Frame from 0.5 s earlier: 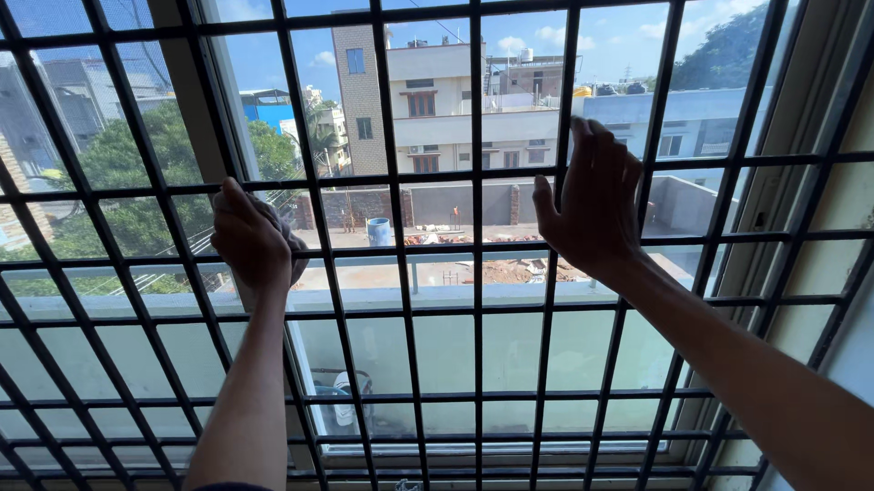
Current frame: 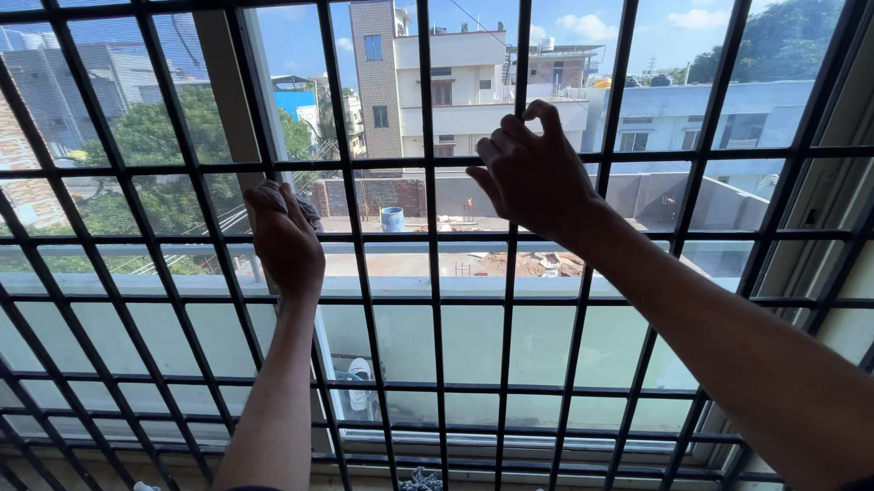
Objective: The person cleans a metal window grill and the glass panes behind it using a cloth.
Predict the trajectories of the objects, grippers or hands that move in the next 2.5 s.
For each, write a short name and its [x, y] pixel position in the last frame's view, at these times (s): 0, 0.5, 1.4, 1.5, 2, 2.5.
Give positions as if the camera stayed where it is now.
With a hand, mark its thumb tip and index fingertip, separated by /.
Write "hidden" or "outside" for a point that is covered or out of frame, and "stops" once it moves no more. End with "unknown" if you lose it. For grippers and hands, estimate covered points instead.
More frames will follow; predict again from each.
grey cleaning cloth: [300, 214] [298, 214] [319, 270] [312, 266] [316, 292] [301, 279]
left hand: [284, 191]/[279, 192] [270, 194]/[274, 193] [304, 273]/[293, 264] [321, 257]/[293, 252] [310, 251]/[313, 250] [297, 261]/[297, 258]

